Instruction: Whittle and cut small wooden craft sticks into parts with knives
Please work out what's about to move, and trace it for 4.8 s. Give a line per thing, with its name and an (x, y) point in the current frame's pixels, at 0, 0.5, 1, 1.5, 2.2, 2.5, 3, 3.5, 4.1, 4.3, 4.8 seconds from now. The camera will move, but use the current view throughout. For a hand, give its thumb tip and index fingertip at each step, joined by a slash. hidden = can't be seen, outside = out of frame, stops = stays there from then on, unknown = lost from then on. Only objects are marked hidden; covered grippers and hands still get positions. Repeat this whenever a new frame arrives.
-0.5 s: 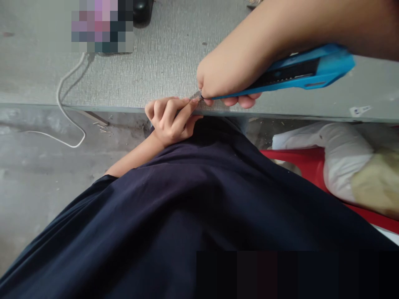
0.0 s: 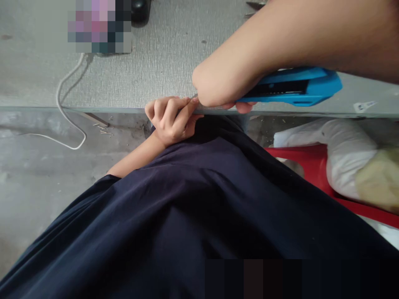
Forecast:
blue and black utility knife: hidden hidden (231, 62) (220, 68) (221, 65) (221, 66) (227, 62) (235, 54) (231, 48) (229, 59) (229, 61)
wooden craft stick: (195, 100) (191, 74) (193, 20) (182, 33) (185, 30) (189, 29) (189, 36) (186, 35) (195, 37) (193, 33) (193, 39)
left hand: (200, 118)/(185, 103) (197, 96)/(184, 71) (189, 58)/(189, 71) (183, 62)/(178, 84) (186, 60)/(184, 82) (188, 60)/(190, 79) (186, 63)/(178, 88) (182, 62)/(181, 85) (183, 63)/(183, 85) (183, 63)/(184, 83) (184, 66)/(182, 87)

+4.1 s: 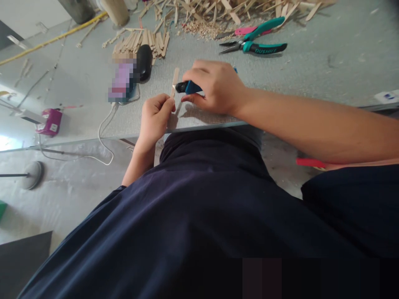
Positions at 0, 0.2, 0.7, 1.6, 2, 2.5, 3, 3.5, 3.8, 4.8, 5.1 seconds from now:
blue and black utility knife: (203, 84) (204, 90) (206, 91) (209, 91) (209, 88) (208, 88) (206, 88) (204, 91) (205, 88) (213, 80) (217, 77)
wooden craft stick: (175, 85) (173, 83) (174, 86) (178, 92) (179, 92) (179, 93) (177, 87) (177, 88) (175, 87) (186, 98) (190, 109)
left hand: (171, 100)/(172, 114) (171, 100)/(173, 112) (173, 101)/(173, 115) (178, 103)/(171, 117) (175, 104)/(169, 117) (181, 99)/(169, 118) (174, 102)/(172, 116) (173, 103)/(173, 116) (172, 103)/(172, 115) (177, 107)/(172, 120) (182, 116)/(179, 120)
right hand: (179, 97)/(180, 83) (180, 101)/(182, 90) (183, 106)/(184, 97) (188, 107)/(192, 102) (187, 107)/(186, 98) (182, 109)/(185, 95) (183, 103)/(185, 92) (183, 100)/(184, 90) (185, 98)/(185, 90) unknown

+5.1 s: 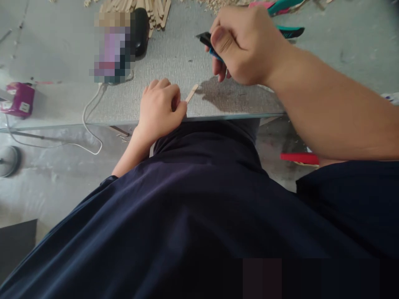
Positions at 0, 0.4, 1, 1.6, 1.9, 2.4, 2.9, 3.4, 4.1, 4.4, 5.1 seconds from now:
blue and black utility knife: (228, 57) (212, 88) (207, 90) (209, 83) (210, 78) (212, 69) (241, 26) (240, 46) (239, 43) (241, 11) (227, 34)
wooden craft stick: (190, 96) (189, 100) (191, 104) (190, 104) (188, 103) (172, 73) outside (204, 11) (204, 26) (207, 17) (205, 24)
left hand: (181, 104)/(178, 108) (193, 132)/(180, 107) (194, 126)/(182, 108) (192, 124)/(184, 109) (191, 124)/(183, 108) (173, 108)/(158, 75) (204, 9)/(207, 19) (197, 40)/(206, 42) (199, 45)/(205, 47) (201, 36)/(208, 44) (197, 44)/(202, 51)
right hand: (207, 28)/(211, 53) (197, 97)/(209, 91) (192, 99)/(210, 90) (191, 97)/(211, 85) (189, 97)/(210, 86) (170, 68)/(193, 79) outside (206, 17)/(215, 37) (211, 5)/(212, 32) (214, 29)/(225, 33) (213, 43)/(210, 39)

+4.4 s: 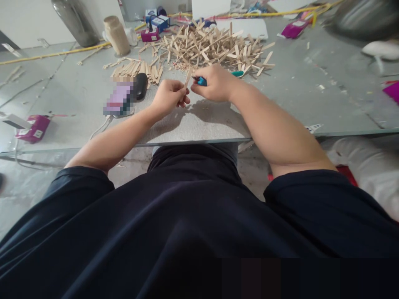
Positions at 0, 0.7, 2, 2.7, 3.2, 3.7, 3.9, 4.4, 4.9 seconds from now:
blue and black utility knife: (206, 81) (201, 90) (199, 84) (199, 96) (185, 113) (194, 129) (192, 130) (189, 135) (198, 139)
wooden craft stick: (186, 82) (186, 85) (187, 88) (166, 107) (164, 110) (165, 111) (166, 111) (168, 111) (179, 112)
left hand: (184, 91)/(188, 96) (182, 95)/(185, 99) (186, 94)/(187, 99) (164, 115)/(165, 117) (172, 121)/(171, 121) (165, 121)/(163, 126) (167, 121)/(163, 126) (166, 120)/(163, 123) (175, 120)/(173, 126)
right hand: (191, 89)/(198, 91) (192, 94)/(191, 92) (186, 92)/(179, 85) (181, 101)/(191, 101) (170, 117)/(176, 115) (173, 117)/(170, 124) (174, 117)/(169, 124) (173, 118)/(169, 124) (180, 121)/(178, 127)

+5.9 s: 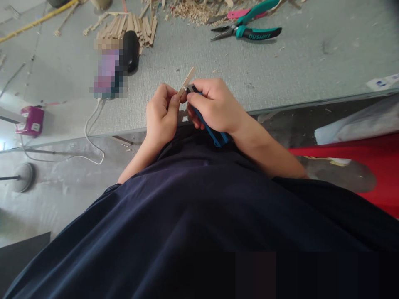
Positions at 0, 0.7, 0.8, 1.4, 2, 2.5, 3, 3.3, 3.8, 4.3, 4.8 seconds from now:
right hand: (183, 97)/(186, 104) (183, 103)/(185, 104) (185, 104)/(184, 106) (186, 107)/(185, 109) (185, 100)/(188, 106) (182, 102)/(188, 112) (186, 96)/(188, 102) (183, 97)/(186, 105) (181, 102)/(187, 109) (179, 99)/(188, 108) (182, 104)/(188, 111)

